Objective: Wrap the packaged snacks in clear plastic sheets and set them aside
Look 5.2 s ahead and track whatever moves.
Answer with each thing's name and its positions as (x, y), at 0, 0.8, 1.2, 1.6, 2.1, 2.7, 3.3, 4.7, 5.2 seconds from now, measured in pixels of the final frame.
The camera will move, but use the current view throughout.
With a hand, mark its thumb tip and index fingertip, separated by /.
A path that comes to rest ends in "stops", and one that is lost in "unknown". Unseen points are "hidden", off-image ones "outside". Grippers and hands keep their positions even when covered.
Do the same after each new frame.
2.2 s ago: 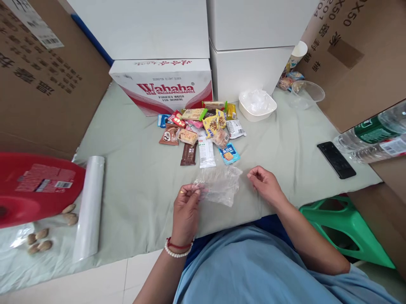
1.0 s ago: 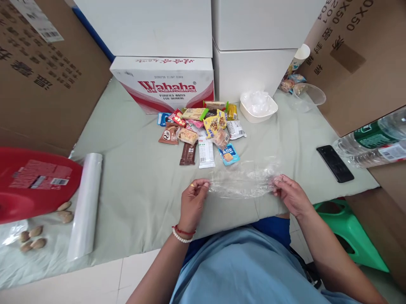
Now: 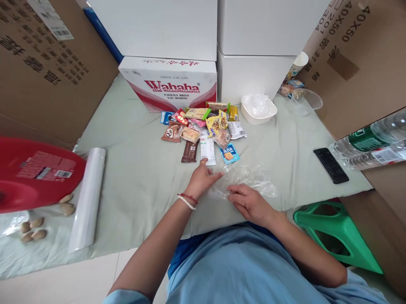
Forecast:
clear plastic sheet: (242, 182) (208, 191) (227, 191) (221, 192) (217, 192) (210, 199) stops
pale biscuit in clear wrapper: (190, 134) (190, 134) (190, 134) (190, 134) (190, 134) (187, 134) (216, 179) (218, 185) (218, 185)
blue cracker packet: (229, 153) (229, 153) (229, 153) (229, 153) (229, 153) (229, 153) (229, 153) (228, 153) (251, 143)
left hand: (224, 173)/(212, 163) (175, 199)/(174, 191) (214, 187)/(218, 173) (211, 191)/(209, 175) (200, 192)/(192, 174) (199, 193)/(192, 177) (200, 193)/(192, 177) (200, 197)/(195, 179) (199, 198)/(194, 180)
right hand: (234, 201)/(224, 202) (253, 207)/(244, 208) (272, 211)/(263, 213) (238, 199)/(227, 191) (271, 225)/(270, 231) (193, 142)/(190, 133) (216, 166)/(220, 174) (231, 153)/(235, 150) (253, 142)/(254, 139)

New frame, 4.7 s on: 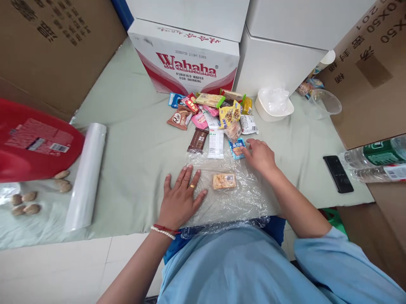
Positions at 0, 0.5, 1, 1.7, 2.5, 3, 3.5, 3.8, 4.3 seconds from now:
clear plastic sheet: (230, 194) (230, 194) (230, 194) (230, 194) (223, 193) (223, 182) (224, 179) (223, 180) (220, 182)
blue cracker packet: (238, 149) (263, 141) (223, 180) (227, 187) (223, 185) (223, 185) (225, 183) (224, 182) (221, 182)
left hand: (204, 191)/(200, 171) (203, 192)/(199, 173) (203, 191)/(200, 173) (202, 191)/(200, 172) (181, 228)/(190, 225) (181, 179)/(180, 179) (219, 191)/(223, 181) (220, 187)/(221, 180) (220, 188)/(222, 187)
right hand: (241, 149)/(244, 146) (266, 141)/(266, 137) (222, 195)/(217, 182) (229, 195)/(220, 174) (258, 219)/(248, 214) (253, 177)/(250, 181) (232, 158)/(232, 150) (228, 158)/(227, 158) (229, 192)/(216, 187)

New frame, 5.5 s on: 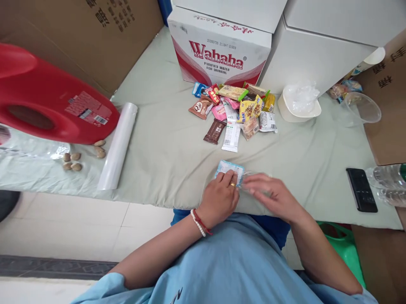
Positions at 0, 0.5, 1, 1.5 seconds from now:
clear plastic sheet: (232, 175) (236, 175) (220, 172) (237, 178)
blue cracker packet: (229, 173) (229, 173) (219, 172) (238, 178)
left hand: (236, 187)/(239, 175) (228, 189)/(236, 175) (209, 180)/(214, 176) (230, 186)/(236, 177)
right hand: (249, 190)/(239, 186) (253, 176)/(256, 180) (226, 172)/(225, 174) (244, 178)/(237, 183)

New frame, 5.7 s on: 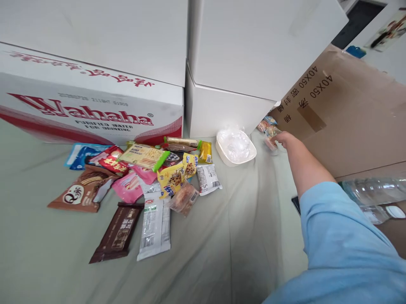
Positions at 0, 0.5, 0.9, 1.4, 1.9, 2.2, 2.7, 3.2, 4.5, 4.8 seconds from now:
clear plastic sheet: hidden hidden (243, 147) (163, 299) (162, 290) (167, 287) (152, 282) (165, 285) (170, 261) (188, 251)
right hand: (271, 124)/(274, 129) (249, 131)/(256, 136) (244, 143)/(243, 141) (178, 288)/(190, 267) (166, 293)/(175, 251) (190, 284)/(201, 265) (178, 286)/(177, 282) (194, 283)/(204, 263) (189, 279)/(193, 271) (207, 272)/(215, 262)

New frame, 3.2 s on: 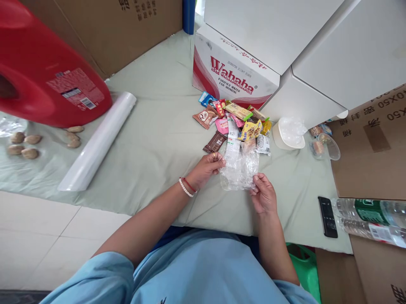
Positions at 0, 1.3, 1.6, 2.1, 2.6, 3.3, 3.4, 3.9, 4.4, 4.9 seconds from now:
clear plastic sheet: (239, 170) (240, 164) (252, 164) (242, 171) (245, 172) (243, 172) (245, 175) (256, 194) (246, 195) (243, 195)
left hand: (230, 163)/(221, 163) (235, 174)/(227, 170) (232, 166)/(221, 167) (224, 174)/(224, 162) (225, 151)/(219, 158) (224, 149)/(222, 154) (224, 149)/(222, 154) (232, 165)/(224, 161) (229, 172)/(222, 164) (225, 166)/(226, 164)
right hand: (254, 176)/(255, 177) (244, 180)/(244, 181) (256, 181)/(256, 184) (266, 163)/(276, 158) (272, 168)/(270, 169) (267, 183)/(261, 182) (274, 198)/(267, 196) (292, 213)/(285, 208) (234, 229)/(226, 221) (216, 225)/(212, 225)

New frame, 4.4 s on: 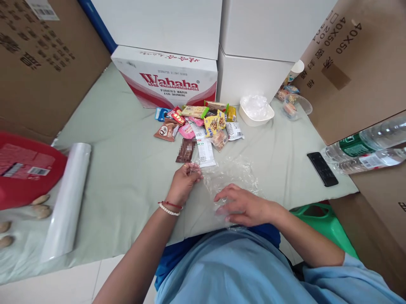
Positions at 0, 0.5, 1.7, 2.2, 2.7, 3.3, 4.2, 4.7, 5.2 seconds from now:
clear plastic sheet: (230, 186) (227, 187) (223, 197) stops
brown biscuit in clear wrapper: (219, 139) (219, 139) (220, 136) (234, 159) (218, 180) (221, 190) (221, 190) (221, 190) hidden
blue cracker packet: hidden hidden hidden hidden hidden hidden (220, 141) (230, 174) (222, 190)
left hand: (204, 172)/(198, 168) (191, 170)/(194, 167) (197, 197)/(196, 178) (205, 196)/(197, 176) (205, 196)/(198, 176) (203, 196)/(197, 176) stops
right hand: (224, 222)/(215, 218) (214, 225)/(211, 226) (223, 139)/(217, 133) (234, 152)/(230, 148) (221, 189)/(215, 174) (226, 198)/(217, 186) (224, 141)/(228, 143) (238, 173)/(244, 178) (226, 194)/(218, 172)

